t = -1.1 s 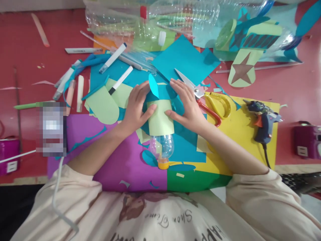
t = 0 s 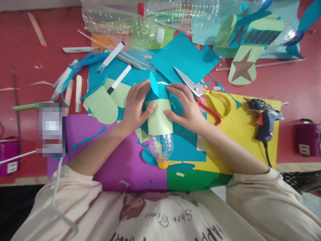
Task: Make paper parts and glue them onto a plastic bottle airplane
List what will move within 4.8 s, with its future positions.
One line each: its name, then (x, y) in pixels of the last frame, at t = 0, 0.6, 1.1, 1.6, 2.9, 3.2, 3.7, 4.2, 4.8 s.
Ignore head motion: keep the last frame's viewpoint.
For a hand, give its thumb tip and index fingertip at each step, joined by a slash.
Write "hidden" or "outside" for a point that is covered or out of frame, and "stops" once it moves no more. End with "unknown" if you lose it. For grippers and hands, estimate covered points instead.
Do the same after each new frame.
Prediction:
plastic bottle airplane with green band and blue tail: (160, 122) (160, 121) (157, 96) (157, 96) (157, 72) stops
light green paper wing with blue edge: (102, 103) (102, 103) (102, 103) (110, 110) (142, 127) (157, 128) (170, 116) (158, 129) (161, 140)
left hand: (155, 108)/(156, 85) (153, 105)/(156, 82) (100, 93)/(93, 74) (100, 99)/(100, 94) (137, 113)/(134, 110) (156, 114)/(153, 111) (159, 130)/(167, 114) (155, 122)/(154, 110) (157, 121)/(158, 123)
right hand: (163, 112)/(161, 89) (157, 154)/(149, 138) (157, 128)/(150, 110) (158, 131)/(149, 114) (177, 96)/(166, 89) (157, 126)/(153, 119) (173, 114)/(165, 110) (163, 125)/(161, 122) (159, 124)/(160, 124)

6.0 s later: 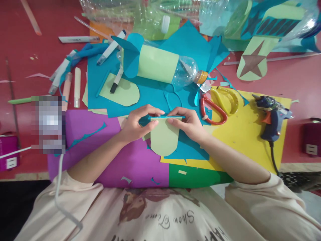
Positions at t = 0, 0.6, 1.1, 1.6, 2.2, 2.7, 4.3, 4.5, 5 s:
light green paper wing with blue edge: (165, 136) (167, 138) (173, 141) (173, 141) (173, 141) (174, 141) (162, 126) stops
dark blue hot glue gun: (273, 112) (273, 112) (273, 112) (273, 112) (273, 112) (273, 112) (273, 112) (273, 112) (268, 117)
left hand: (157, 121)/(162, 117) (156, 124)/(155, 120) (160, 128)/(161, 129) (162, 132)/(160, 134) (158, 129)/(157, 135) (151, 130)/(150, 135) (161, 115)/(161, 118) (160, 115)/(155, 123) (160, 116)/(158, 124)
right hand: (166, 120)/(166, 121) (165, 123)/(167, 123) (167, 128)/(170, 129) (167, 128)/(170, 130) (168, 128)/(171, 130) (169, 127)/(171, 128) (273, 127)/(281, 134) (262, 120)/(272, 126) (252, 119)/(254, 125)

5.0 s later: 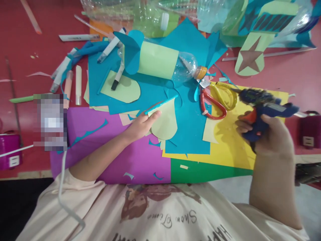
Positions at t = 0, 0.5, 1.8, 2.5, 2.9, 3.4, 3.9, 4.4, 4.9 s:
light green paper wing with blue edge: (164, 121) hidden (165, 131) stops
dark blue hot glue gun: (266, 107) (202, 126) (192, 135) (194, 134) (196, 133) (198, 131) (200, 129) (202, 127) (203, 126)
right hand: (250, 112)/(253, 118) (194, 140)/(190, 143) (180, 147)/(186, 155) (182, 146)/(187, 152) (184, 145)/(188, 151) (185, 143)/(190, 151) (187, 140)/(191, 150) (188, 138)/(192, 147) (190, 137)/(192, 144)

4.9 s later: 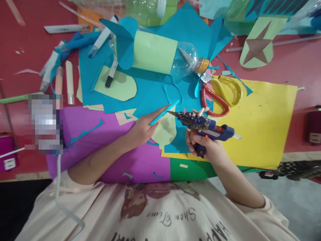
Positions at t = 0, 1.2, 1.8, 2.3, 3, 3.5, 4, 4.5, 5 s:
plastic bottle airplane with green band and blue tail: (157, 53) (157, 53) (157, 53) (157, 53) (157, 53) (157, 53) (157, 53) (157, 54) (168, 79)
light green paper wing with blue edge: (164, 129) (164, 128) (164, 128) (164, 128) (165, 130) (164, 123) (160, 123) (153, 115) (160, 124)
dark blue hot glue gun: (205, 126) (210, 121) (212, 119) (213, 118) (213, 118) (286, 104) stops
left hand: (165, 119)/(174, 106) (167, 121)/(174, 105) (167, 121)/(176, 106) (167, 121)/(175, 106) (167, 122)/(176, 114) (164, 115)/(165, 117) (162, 110)/(162, 114) (150, 100)/(152, 106) (156, 108)/(159, 112)
right hand: (190, 137)/(192, 144) (196, 133)/(200, 141) (197, 131)/(202, 138) (199, 129)/(203, 138) (199, 129)/(200, 135) (278, 112)/(274, 109) (320, 95)/(314, 98) (174, 81)/(176, 28) (189, 98)/(182, 68)

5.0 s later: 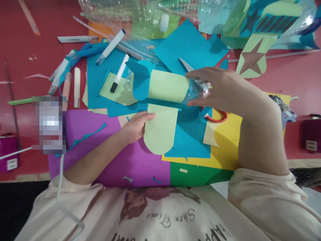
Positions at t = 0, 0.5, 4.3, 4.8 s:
right hand: (189, 104)/(183, 76) (189, 108)/(181, 80) (185, 112)/(184, 88) (185, 112)/(184, 88)

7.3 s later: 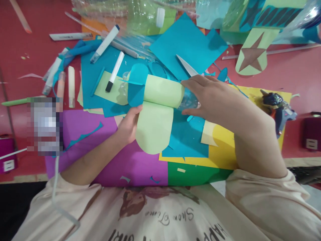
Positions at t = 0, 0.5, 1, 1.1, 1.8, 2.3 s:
plastic bottle airplane with green band and blue tail: (165, 91) (165, 91) (167, 87) (169, 88) (157, 88) (155, 87)
light green paper wing with blue edge: (154, 127) (153, 126) (149, 118) (147, 115) (126, 86) (122, 82)
light green paper wing with blue edge: (112, 88) (112, 88) (112, 88) (112, 88) (112, 88) (115, 103)
right hand: (182, 112)/(182, 89) (181, 109)/(181, 93) (182, 110)/(185, 88) (182, 113)/(184, 86) (156, 120)/(156, 91) (154, 125)/(151, 94)

